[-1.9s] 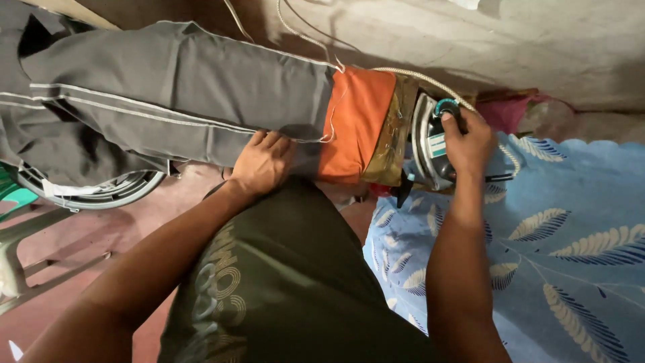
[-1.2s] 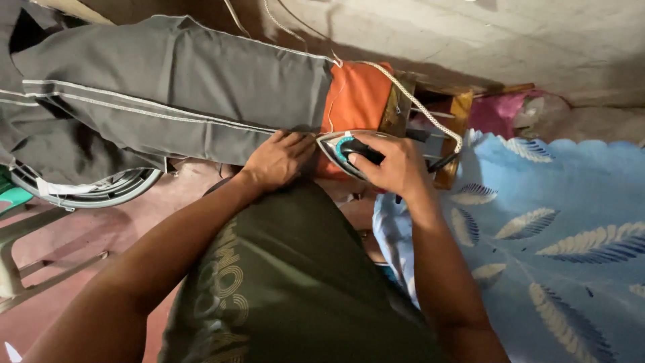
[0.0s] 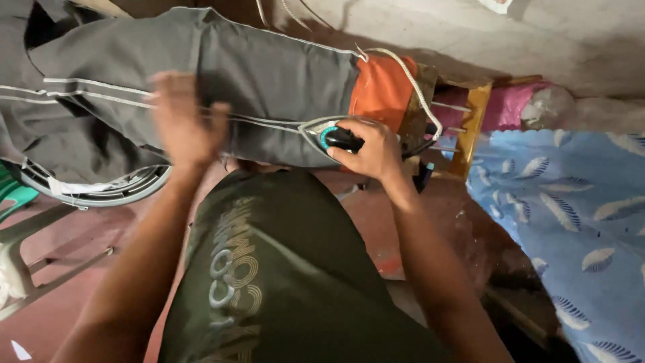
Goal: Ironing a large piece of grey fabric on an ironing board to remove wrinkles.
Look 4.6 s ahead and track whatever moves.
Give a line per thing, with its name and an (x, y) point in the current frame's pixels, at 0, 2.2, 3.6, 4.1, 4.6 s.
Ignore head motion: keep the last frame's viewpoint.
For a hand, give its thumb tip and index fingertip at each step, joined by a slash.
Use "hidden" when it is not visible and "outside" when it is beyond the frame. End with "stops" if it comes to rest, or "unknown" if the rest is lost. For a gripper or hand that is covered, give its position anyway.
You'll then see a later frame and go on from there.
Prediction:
clothes iron with teal dial: (348, 140) (298, 126) (227, 109) (323, 132) (345, 141)
left hand: (221, 106)/(188, 72) (245, 137)/(240, 120) (162, 90)/(95, 67) (184, 93)/(96, 67) (190, 93)/(99, 68)
right hand: (334, 151)/(337, 128) (291, 142)/(293, 126) (207, 126)/(215, 96) (305, 135)/(326, 122) (330, 144)/(350, 133)

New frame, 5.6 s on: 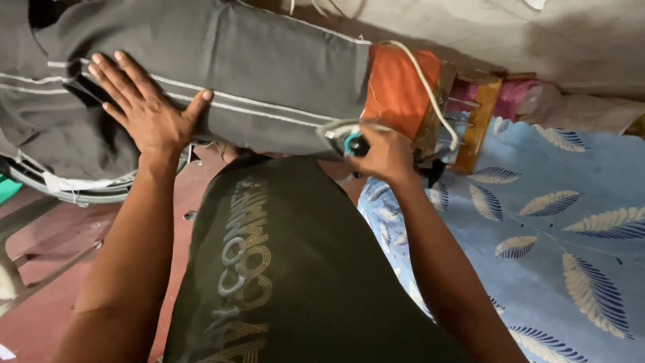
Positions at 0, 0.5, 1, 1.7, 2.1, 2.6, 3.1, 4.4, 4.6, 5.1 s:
clothes iron with teal dial: (363, 144) (359, 132) (349, 114) (370, 132) (370, 160) (392, 154) (343, 129) (252, 104) (290, 113) (350, 125)
left hand: (214, 88)/(115, 56) (213, 87)/(116, 55) (215, 86)/(123, 51) (312, 118)/(308, 74) (305, 125)/(311, 78) (302, 125)/(307, 104) (254, 119)/(247, 101) (175, 76)/(124, 51) (184, 77)/(125, 51) (218, 88)/(125, 48)
right hand: (347, 150)/(366, 137) (341, 138)/(360, 125) (339, 106)/(361, 105) (372, 114)/(388, 115) (365, 152)/(384, 145) (375, 163)/(389, 146) (325, 143)/(332, 115) (227, 114)/(246, 98) (269, 128)/(288, 112) (332, 135)/(348, 125)

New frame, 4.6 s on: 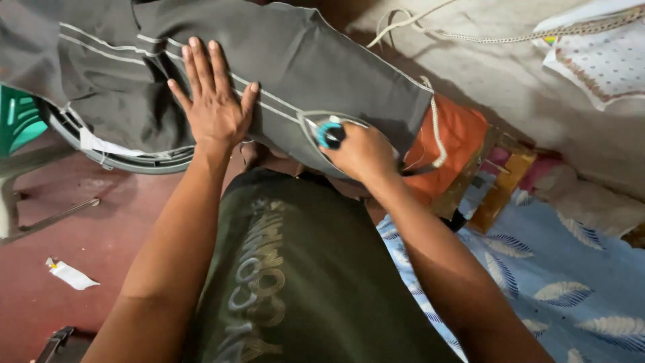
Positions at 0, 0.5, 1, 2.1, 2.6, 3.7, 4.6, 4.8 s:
clothes iron with teal dial: (345, 142) (395, 166) (380, 156) (374, 161) (381, 164) (359, 152) (344, 143) (347, 139)
left hand: (259, 84)/(211, 46) (283, 101)/(212, 44) (270, 89)/(213, 44) (256, 84)/(212, 47) (261, 87)/(212, 48) (273, 105)/(219, 53) (282, 101)/(282, 62) (283, 102)/(282, 63)
right hand: (322, 151)/(343, 140) (376, 171)/(393, 165) (356, 163)/(379, 157) (350, 167)/(370, 162) (359, 171)/(381, 170) (335, 162)/(360, 158) (321, 150)/(346, 148) (324, 147)/(348, 143)

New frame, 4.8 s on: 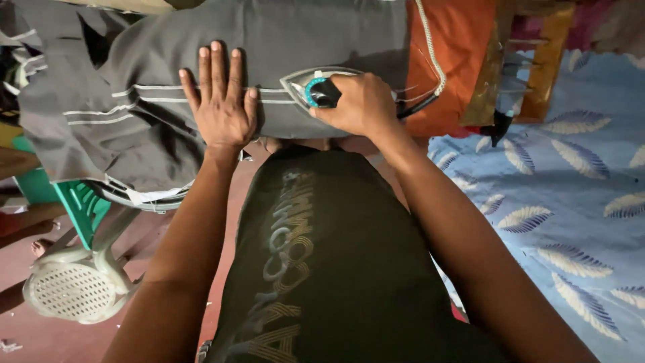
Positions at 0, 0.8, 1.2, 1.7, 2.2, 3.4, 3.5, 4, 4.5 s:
clothes iron with teal dial: (333, 93) (328, 97) (339, 86) (386, 94) (432, 107) (348, 102) (335, 102) (279, 96) (372, 106)
left hand: (254, 88)/(236, 50) (259, 86)/(238, 50) (317, 120)/(297, 81) (320, 128)/(302, 86) (320, 128)/(314, 90) (271, 126)/(248, 97) (260, 124)/(237, 96) (212, 120)/(187, 95) (205, 136)/(168, 115)
right hand: (313, 112)/(336, 97) (302, 110)/(322, 90) (314, 93)/(335, 74) (371, 102)/(384, 92) (416, 112)/(433, 106) (335, 122)/(352, 106) (324, 121)/(340, 104) (259, 123)/(267, 103) (355, 115)/(366, 106)

